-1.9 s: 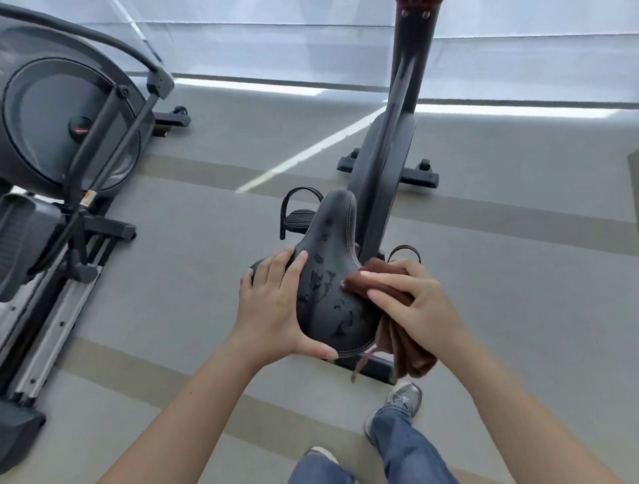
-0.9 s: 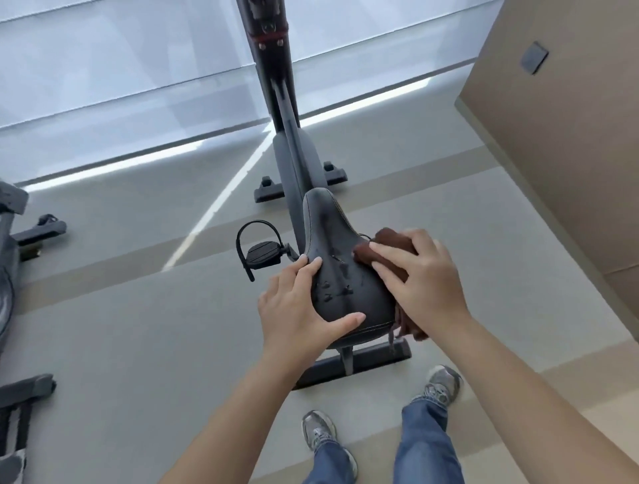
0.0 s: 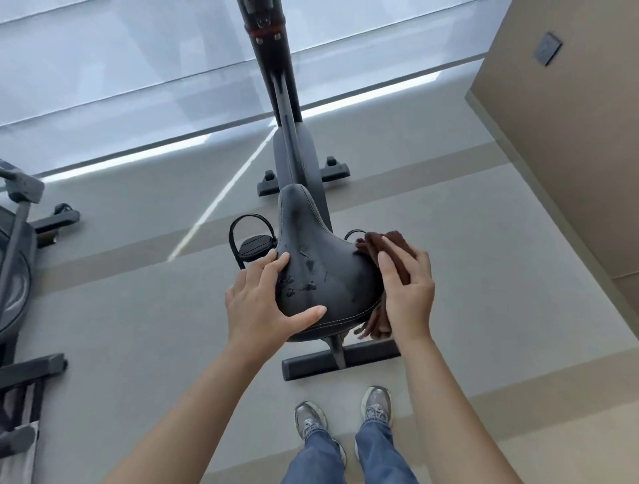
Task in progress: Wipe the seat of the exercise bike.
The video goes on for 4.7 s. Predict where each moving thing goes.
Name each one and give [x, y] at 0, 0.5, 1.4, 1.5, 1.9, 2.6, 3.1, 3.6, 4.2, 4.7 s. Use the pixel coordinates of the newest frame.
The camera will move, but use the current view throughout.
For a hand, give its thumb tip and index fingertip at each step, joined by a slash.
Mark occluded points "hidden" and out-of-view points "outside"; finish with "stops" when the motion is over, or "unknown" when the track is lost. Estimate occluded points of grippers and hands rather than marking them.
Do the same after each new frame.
brown cloth rag: [383, 271] [316, 219] [322, 238] [297, 196] [316, 282] [341, 250] [359, 262] [354, 318] [364, 316] [372, 300]
left hand: [322, 306]/[286, 250] [320, 315]/[280, 251] [316, 320]/[276, 256] [311, 322]/[276, 253] [283, 332]/[276, 256] [273, 227]/[290, 194] [287, 247]/[329, 216] [290, 248]/[330, 224] stops
right hand: [384, 252]/[384, 233] [296, 223]/[287, 212] [304, 248]/[295, 237] [282, 205]/[274, 190] [294, 285]/[297, 273] [284, 222]/[288, 205] [343, 250]/[356, 241] [369, 291]/[390, 283] [373, 290]/[387, 278] [379, 271]/[388, 259]

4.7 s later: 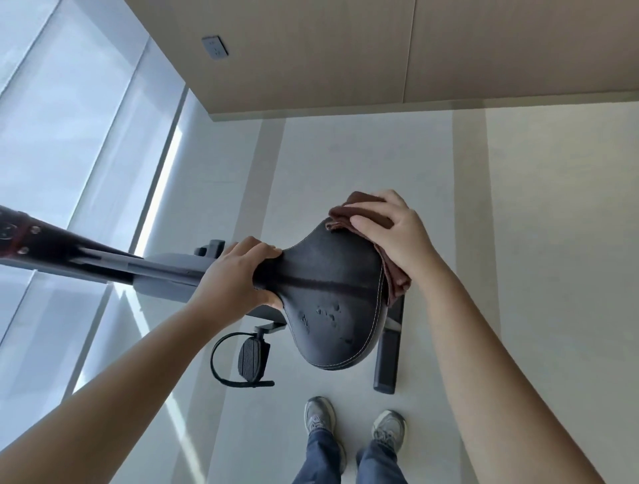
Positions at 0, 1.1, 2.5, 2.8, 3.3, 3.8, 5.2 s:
brown cloth rag: [373, 234] [349, 337] [284, 300] [314, 325] [319, 333] [324, 311] [322, 298]
left hand: [283, 302]/[278, 251] [285, 301]/[283, 251] [201, 300]/[208, 272] [208, 312]/[211, 280] [244, 312]/[238, 259] [278, 294]/[280, 248] [278, 297]/[281, 250]
right hand: [351, 216]/[344, 203] [333, 311]/[345, 302] [236, 308]/[237, 296] [277, 341]/[277, 329] [276, 333]/[281, 319] [307, 279]/[316, 251] [298, 283]/[337, 242]

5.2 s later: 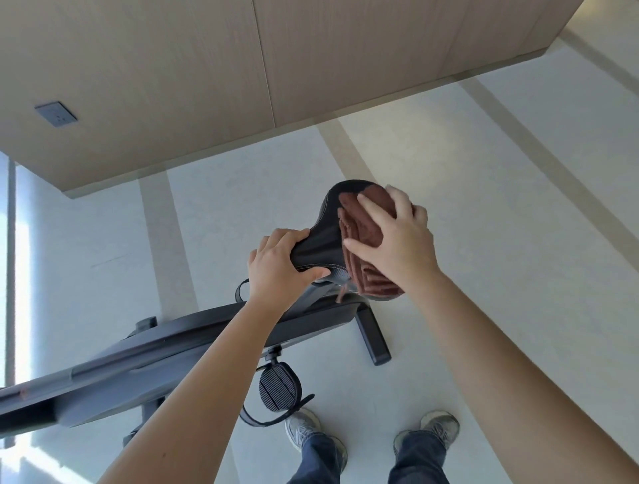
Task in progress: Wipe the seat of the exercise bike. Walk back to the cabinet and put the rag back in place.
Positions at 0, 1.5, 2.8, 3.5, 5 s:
brown cloth rag: [369, 242] outside outside outside outside
left hand: [326, 267]/[307, 231] [580, 302]/[596, 257] outside outside outside
right hand: [345, 241]/[360, 195] outside outside outside outside

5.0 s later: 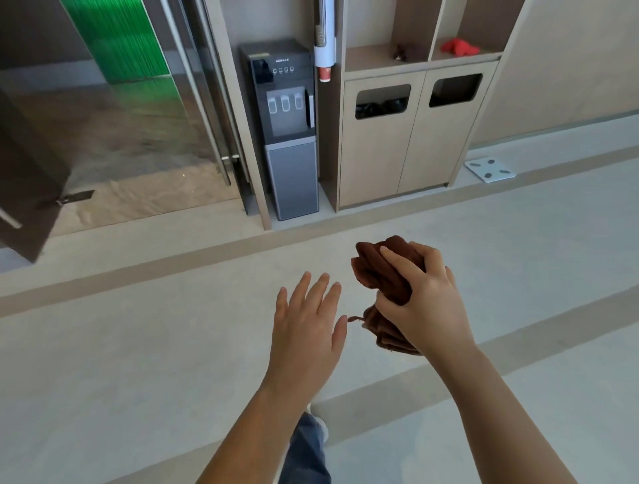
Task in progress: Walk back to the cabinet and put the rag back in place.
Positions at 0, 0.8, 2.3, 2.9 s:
brown cloth rag: [389, 287] [331, 69] outside outside
left hand: [353, 313]/[342, 274] [312, 78]/[308, 65] outside outside
right hand: [381, 291]/[381, 246] [326, 68]/[325, 43] outside outside

